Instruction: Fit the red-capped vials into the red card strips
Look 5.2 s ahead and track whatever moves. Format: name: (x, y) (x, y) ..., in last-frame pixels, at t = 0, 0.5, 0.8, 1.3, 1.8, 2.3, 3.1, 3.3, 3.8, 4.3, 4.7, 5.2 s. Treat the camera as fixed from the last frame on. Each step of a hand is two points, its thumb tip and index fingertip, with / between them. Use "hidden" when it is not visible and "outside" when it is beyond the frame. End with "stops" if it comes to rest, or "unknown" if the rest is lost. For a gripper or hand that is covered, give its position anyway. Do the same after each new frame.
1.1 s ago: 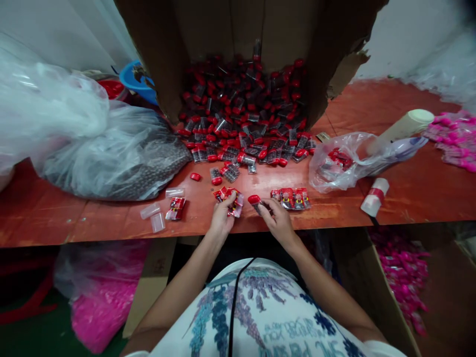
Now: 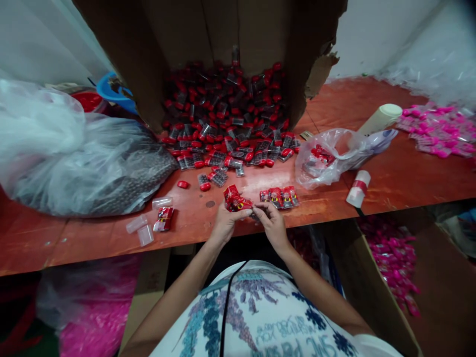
stack of red printed card sleeves: (234, 200) (238, 200) (244, 203) (232, 203) (216, 199) (217, 202) (228, 199) (228, 198) (229, 198) (229, 199) (232, 197) (236, 195)
red-capped vial: (254, 209) (257, 207) (254, 207) (255, 199) (253, 203) (253, 203) hidden hidden hidden hidden hidden hidden
red-capped vial: (233, 163) (233, 163) (233, 163) (233, 163) (233, 163) (246, 178) (253, 203) (255, 204) (255, 206) (255, 208) (256, 206) (260, 207)
left hand: (251, 211)/(243, 197) (253, 207)/(247, 201) (260, 213)/(254, 208) (243, 206)/(238, 203) (226, 195)/(220, 195) (219, 195)/(218, 195) (233, 192)/(232, 192) (236, 192)/(233, 191) (238, 191)/(235, 192) (238, 192)/(235, 192) (246, 196)/(239, 195) (252, 201)/(243, 193)
right hand: (257, 210)/(255, 207) (258, 216)/(257, 201) (258, 216)/(256, 204) (252, 212)/(249, 201) (239, 179)/(239, 173) (247, 184)/(244, 174) (255, 212)/(253, 198) (255, 212)/(254, 198) (256, 217)/(255, 201) (257, 218)/(255, 203) stops

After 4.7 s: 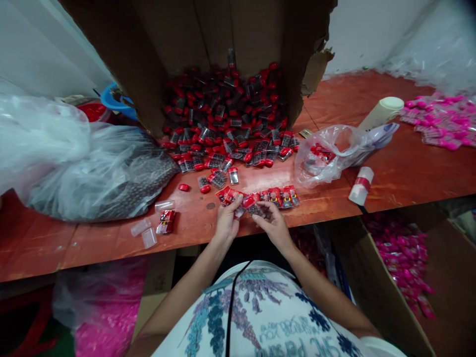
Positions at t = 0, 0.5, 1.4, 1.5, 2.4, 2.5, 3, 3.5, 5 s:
stack of red printed card sleeves: (230, 198) (233, 196) (233, 196) (234, 197) (243, 204) (243, 203) (234, 202) (209, 199) (225, 193)
red-capped vial: (233, 175) (233, 175) (233, 175) (233, 175) (233, 175) (233, 175) (233, 175) (230, 176) (250, 207)
left hand: (243, 197)/(237, 196) (249, 202)/(241, 194) (249, 205)/(242, 196) (251, 206)/(244, 198) (259, 216)/(255, 206) (259, 217)/(256, 208) (244, 205)/(240, 202) (218, 195)/(213, 195) (239, 198)/(231, 194)
right hand: (256, 216)/(257, 203) (257, 216)/(257, 204) (259, 218)/(258, 204) (260, 218)/(258, 204) (256, 220)/(256, 204) (255, 221)/(256, 207) (253, 210)/(255, 196) (233, 181)/(230, 174) (245, 214)/(246, 201)

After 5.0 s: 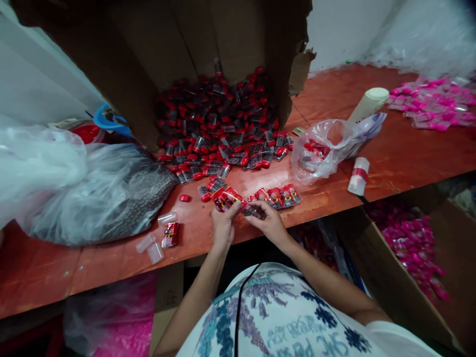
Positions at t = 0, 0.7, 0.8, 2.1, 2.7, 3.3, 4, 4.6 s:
stack of red printed card sleeves: (226, 199) (236, 198) (237, 197) (252, 203) (242, 201) (226, 200) (227, 205) (231, 203)
red-capped vial: (253, 210) (262, 208) (262, 207) (264, 201) (257, 203) (250, 205) (250, 205) hidden
red-capped vial: hidden hidden hidden hidden hidden (253, 165) (256, 184) (259, 201)
left hand: (240, 202)/(233, 200) (252, 206)/(241, 191) (253, 205)/(243, 192) (268, 210)/(262, 201) (249, 202)/(248, 200) (231, 199)/(227, 197) (231, 197)/(229, 198) (241, 197)/(236, 197)
right hand: (249, 218)/(248, 205) (256, 214)/(255, 202) (257, 214)/(256, 201) (270, 215)/(267, 201) (255, 204)/(249, 192) (253, 172)/(250, 163) (253, 191)/(253, 177) (255, 208)/(257, 193)

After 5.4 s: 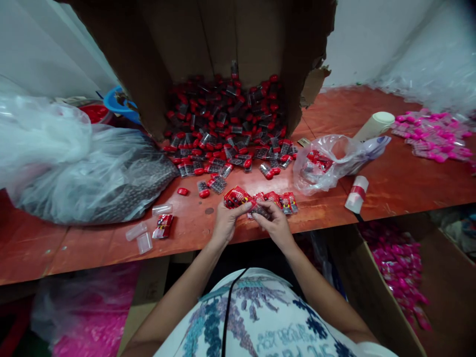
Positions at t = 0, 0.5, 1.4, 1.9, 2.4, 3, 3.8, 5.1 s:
stack of red printed card sleeves: (236, 198) (239, 198) (241, 204) (243, 200) (307, 229) (312, 233) (231, 217) (226, 207)
row of sleeved red-capped vials: (281, 203) (281, 203) (281, 203) (262, 199) (321, 236) hidden hidden hidden
red-capped vial: (266, 172) (266, 172) (266, 172) (266, 172) (266, 172) (266, 172) (266, 172) (254, 206)
left hand: (251, 205)/(244, 200) (255, 206)/(248, 200) (252, 209)/(248, 202) (257, 209)/(252, 202) (314, 243)/(312, 230) (324, 243)/(317, 239) (236, 210)/(235, 208) (234, 199)/(230, 199)
right hand: (255, 215)/(256, 204) (260, 217)/(260, 200) (267, 218)/(270, 204) (266, 209)/(272, 188) (325, 248)/(332, 225) (336, 251)/(331, 245) (242, 210)/(236, 203) (248, 212)/(250, 202)

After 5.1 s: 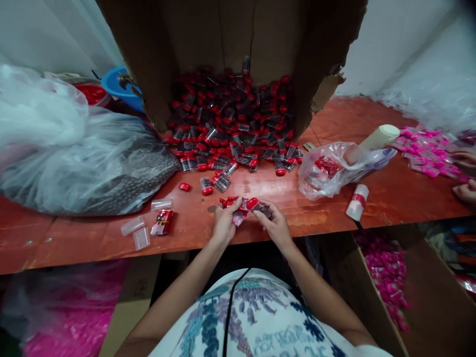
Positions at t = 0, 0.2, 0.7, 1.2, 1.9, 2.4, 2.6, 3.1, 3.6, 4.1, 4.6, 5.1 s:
stack of red printed card sleeves: (234, 206) (232, 205) (234, 206) (241, 203) (244, 204) (246, 204) (247, 202) (248, 204) (255, 209) (257, 210) (258, 212) (261, 214)
red-capped vial: (260, 207) (260, 208) (259, 211) (263, 213) (264, 214) (265, 214) (267, 213) (266, 212) (265, 210) (287, 203) stops
left hand: (243, 199)/(238, 198) (242, 198)/(238, 198) (246, 201)/(241, 199) (253, 208)/(248, 202) (259, 210)/(250, 196) (260, 212)/(253, 198) (260, 212)/(255, 206) (260, 212)/(255, 205) (269, 218)/(265, 208) (266, 212)/(262, 205) (270, 212)/(264, 199) (268, 219)/(268, 210)
right hand: (257, 213)/(258, 203) (258, 215)/(259, 203) (259, 217)/(258, 207) (261, 219)/(261, 208) (262, 220)/(262, 209) (264, 219)/(264, 209) (265, 218)/(265, 209) (266, 219)/(266, 208) (272, 217)/(269, 204) (271, 220)/(272, 208) (263, 219)/(256, 219) (263, 217)/(261, 216)

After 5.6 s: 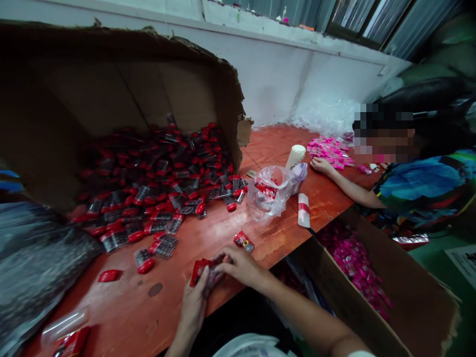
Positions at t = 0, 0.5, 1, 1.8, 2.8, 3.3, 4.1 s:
stack of red printed card sleeves: (204, 272) (195, 276) (188, 277) (179, 280) (178, 277) (176, 275) (189, 273)
red-capped vial: hidden (221, 214) (209, 235) (209, 238) (222, 259) (213, 271) (220, 271)
left hand: (212, 269)/(213, 262) (207, 273)/(202, 263) (198, 272)/(194, 267) (186, 271)/(182, 272) (184, 269)/(179, 270) (187, 267)/(183, 267) (211, 277)/(201, 259)
right hand: (217, 265)/(215, 258) (220, 206)/(225, 197) (219, 236)/(215, 233) (211, 243)/(208, 233) (219, 267)/(219, 253) (213, 282)/(213, 265) (214, 282)/(217, 267)

